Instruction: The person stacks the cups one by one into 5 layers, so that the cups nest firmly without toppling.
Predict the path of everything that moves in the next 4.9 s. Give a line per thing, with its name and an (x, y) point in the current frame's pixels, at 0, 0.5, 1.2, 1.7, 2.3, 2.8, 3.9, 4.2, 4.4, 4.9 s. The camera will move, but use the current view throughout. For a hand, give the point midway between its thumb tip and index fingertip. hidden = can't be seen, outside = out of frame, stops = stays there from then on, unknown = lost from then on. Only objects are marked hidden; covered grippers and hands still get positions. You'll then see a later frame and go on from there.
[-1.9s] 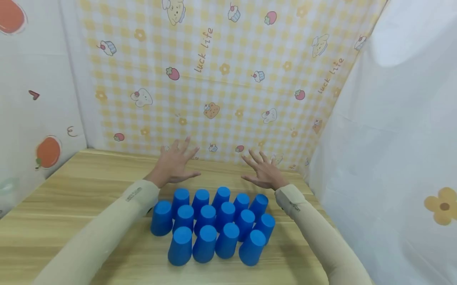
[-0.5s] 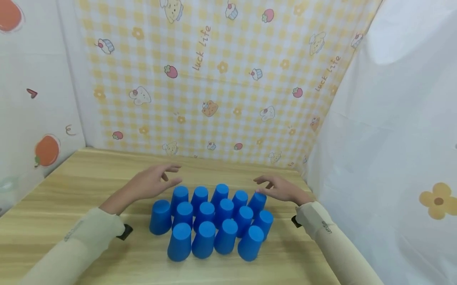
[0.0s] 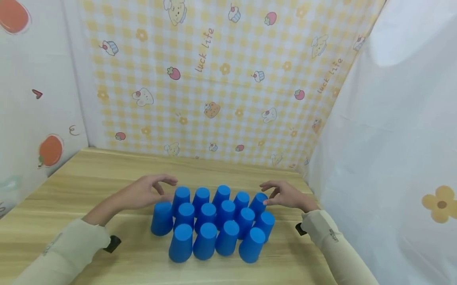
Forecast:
blue plastic cup: (162, 218) (162, 217) (161, 215) (160, 199) (170, 179) (178, 173) (194, 170) stops
blue plastic cup: (258, 204) (259, 204) (258, 204) (257, 203) (256, 201) (255, 193) (242, 172) (234, 171) (229, 170) (222, 170)
left hand: (171, 191) (163, 206) (161, 208) (159, 191) (168, 172) (177, 164) (191, 162) stops
right hand: (259, 196) (258, 199) (259, 200) (257, 199) (256, 196) (254, 186) (240, 164) (233, 164) (228, 163) (222, 164)

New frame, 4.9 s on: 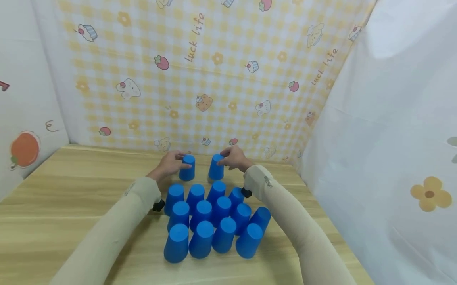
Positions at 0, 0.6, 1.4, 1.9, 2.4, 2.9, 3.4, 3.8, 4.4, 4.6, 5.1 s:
blue plastic cup: (216, 167) (212, 168) (206, 168) stops
left hand: (186, 160) (173, 162) (174, 189) (174, 193) stops
right hand: (216, 160) (211, 160) (205, 161) (205, 162) (204, 164) (206, 164) (207, 165) (209, 165) (215, 165) (215, 168) (215, 179)

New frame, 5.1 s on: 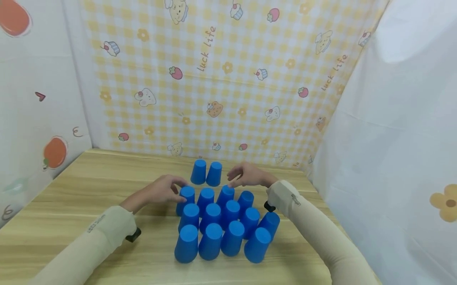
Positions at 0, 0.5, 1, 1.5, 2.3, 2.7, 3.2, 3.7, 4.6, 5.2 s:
blue plastic cup: (186, 199) (187, 199) (187, 197) (189, 190) (186, 173) stops
blue plastic cup: (226, 196) (226, 196) (226, 196) (227, 195) (229, 192) (231, 189) (235, 184) (234, 175) (235, 170) (233, 172)
left hand: (185, 195) (185, 195) (186, 194) (186, 181) (182, 165) stops
right hand: (224, 182) (226, 191) (226, 192) (225, 192) (229, 186) (231, 183) (235, 178) (234, 169) (235, 164) (233, 166)

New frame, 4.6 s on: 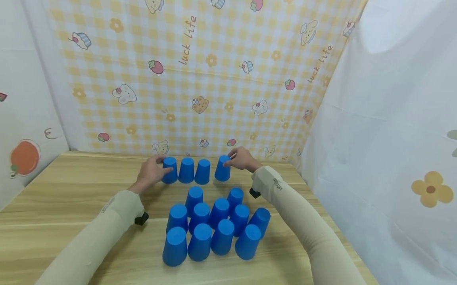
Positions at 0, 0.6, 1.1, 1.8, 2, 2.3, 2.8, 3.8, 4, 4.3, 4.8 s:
left hand: (164, 163) (164, 164) (163, 164) (161, 166) (160, 167) (158, 168) (159, 168) (182, 174) (185, 177) (190, 181) (195, 189)
right hand: (223, 162) (221, 163) (219, 165) (218, 167) (218, 167) (218, 167) (220, 166) (226, 170) (228, 172) (229, 178) (230, 186)

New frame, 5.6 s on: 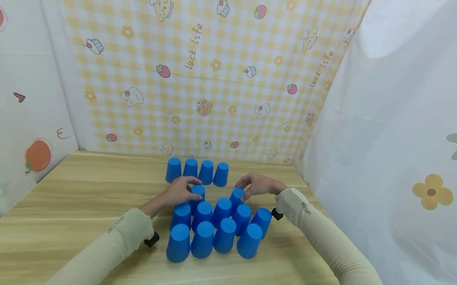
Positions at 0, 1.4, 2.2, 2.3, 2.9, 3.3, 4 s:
blue plastic cup: (236, 198) (231, 185) (234, 182) (234, 181) (236, 178) stops
right hand: (235, 194) (231, 178) (234, 176) (234, 175) (236, 171) stops

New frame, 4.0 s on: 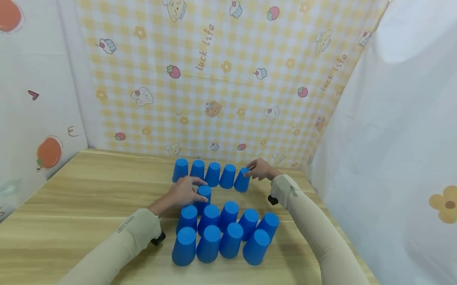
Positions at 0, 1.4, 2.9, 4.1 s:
blue plastic cup: (204, 198) (203, 198) (201, 192) (196, 168)
left hand: (204, 192) (204, 192) (202, 184) (193, 158)
right hand: (243, 173) (250, 174) (250, 181) (251, 187)

